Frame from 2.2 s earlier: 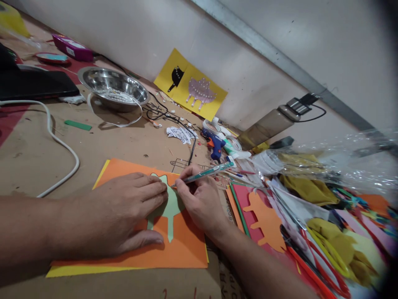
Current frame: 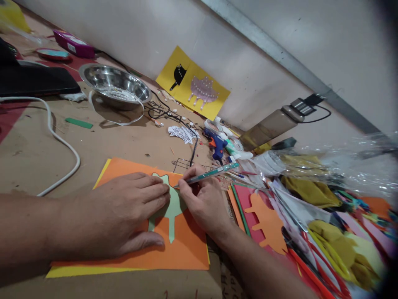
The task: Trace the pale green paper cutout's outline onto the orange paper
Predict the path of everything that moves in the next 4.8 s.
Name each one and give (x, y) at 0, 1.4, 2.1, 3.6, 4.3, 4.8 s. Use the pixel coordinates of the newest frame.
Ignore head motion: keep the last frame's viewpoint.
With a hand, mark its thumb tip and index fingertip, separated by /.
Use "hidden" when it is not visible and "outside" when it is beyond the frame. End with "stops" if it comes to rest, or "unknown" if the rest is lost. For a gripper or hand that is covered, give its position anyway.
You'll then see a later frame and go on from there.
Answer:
teal pen: (207, 174) (213, 174) (212, 181) stops
left hand: (166, 240)/(166, 214) (166, 247)/(170, 209) (170, 252)/(168, 208) stops

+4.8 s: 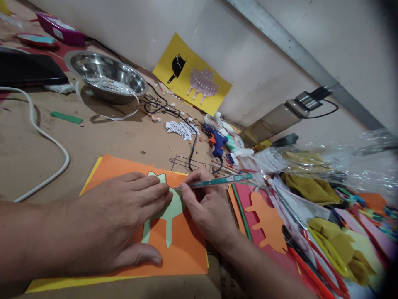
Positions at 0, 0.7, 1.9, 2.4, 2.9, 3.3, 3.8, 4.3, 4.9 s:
teal pen: (215, 182) (218, 181) (223, 180) (217, 182) (218, 181) (218, 180) (224, 178) (222, 176) (219, 172)
left hand: (166, 257)/(165, 208) (165, 257)/(167, 207) (165, 256)/(171, 201) (166, 256)/(171, 201) (164, 257)/(171, 204) (165, 257)/(172, 202) (164, 253)/(172, 205) (163, 255)/(173, 210) (154, 199)/(164, 209)
right hand: (182, 184)/(185, 190) (184, 183)/(189, 191) (189, 183)/(191, 191) (184, 184)/(187, 192) (185, 185)/(189, 192) (186, 185)/(190, 192) (190, 180)/(194, 187) (191, 177)/(195, 183) (192, 173)/(196, 179)

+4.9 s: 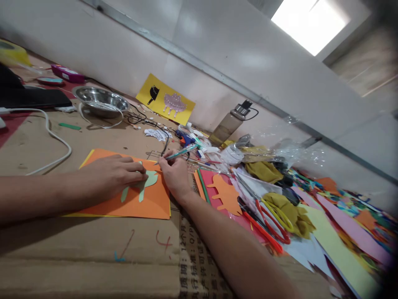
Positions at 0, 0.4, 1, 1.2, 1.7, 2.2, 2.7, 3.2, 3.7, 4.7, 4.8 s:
left hand: (133, 176)/(142, 187) (141, 166)/(145, 177) (132, 175)/(146, 180) (130, 175)/(146, 179) (128, 175)/(145, 181) (132, 178)/(144, 181) (131, 181)/(143, 184) (134, 184)/(138, 189) (133, 181)/(142, 186) (130, 184)/(141, 186) (130, 184)/(141, 186)
right hand: (160, 157)/(163, 161) (158, 157)/(160, 160) (158, 157)/(160, 161) (158, 157)/(160, 160) (157, 157)/(160, 162) (156, 157)/(160, 162) (156, 154)/(160, 160) (153, 157)/(156, 162) (152, 160)/(154, 164) (150, 162)/(152, 165) (150, 162)/(151, 166)

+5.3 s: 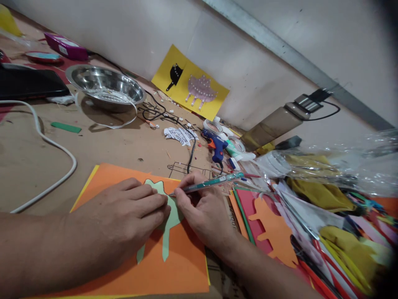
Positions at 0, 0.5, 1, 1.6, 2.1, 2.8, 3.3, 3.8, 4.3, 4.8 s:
teal pen: (207, 184) (211, 184) (209, 184) (210, 183) (214, 180) (211, 182) (211, 182) (215, 180) (215, 184) (215, 185)
left hand: (149, 218)/(162, 220) (152, 218)/(162, 221) (149, 217)/(161, 221) (150, 214)/(162, 218) (153, 219)/(162, 220) (152, 217)/(165, 216) (155, 217)/(166, 216) (159, 221)/(165, 221) stops
right hand: (177, 190)/(180, 198) (179, 189)/(182, 196) (177, 190)/(181, 196) (178, 191)/(183, 198) (181, 189)/(186, 196) (180, 190)/(184, 197) (181, 191)/(185, 197) (186, 187)/(189, 194) (185, 190)/(189, 197) (185, 192)/(189, 198)

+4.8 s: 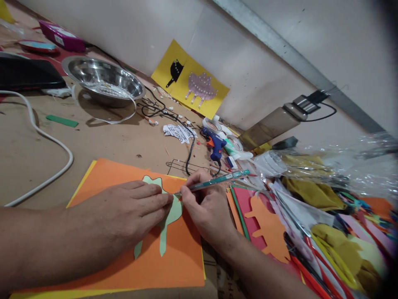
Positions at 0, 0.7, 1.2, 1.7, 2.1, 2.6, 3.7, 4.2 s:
left hand: (158, 216)/(167, 216) (145, 215)/(166, 219) (149, 216)/(168, 218) (150, 214)/(168, 216) (152, 216)/(170, 215) (149, 213)/(171, 213) (149, 217)/(170, 214) (153, 218)/(167, 216)

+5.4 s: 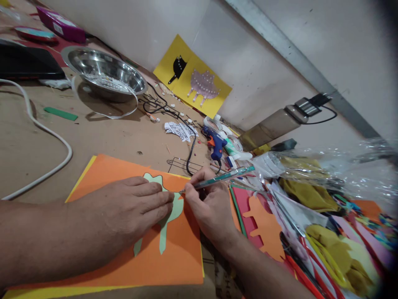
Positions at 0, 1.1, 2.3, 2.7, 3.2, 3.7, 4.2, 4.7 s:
left hand: (147, 216)/(169, 213) (154, 216)/(170, 211) (151, 215)/(170, 211) (154, 212)/(168, 210) (152, 212)/(165, 214) (148, 212)/(168, 214) (149, 212)/(168, 212) (149, 208)/(167, 212)

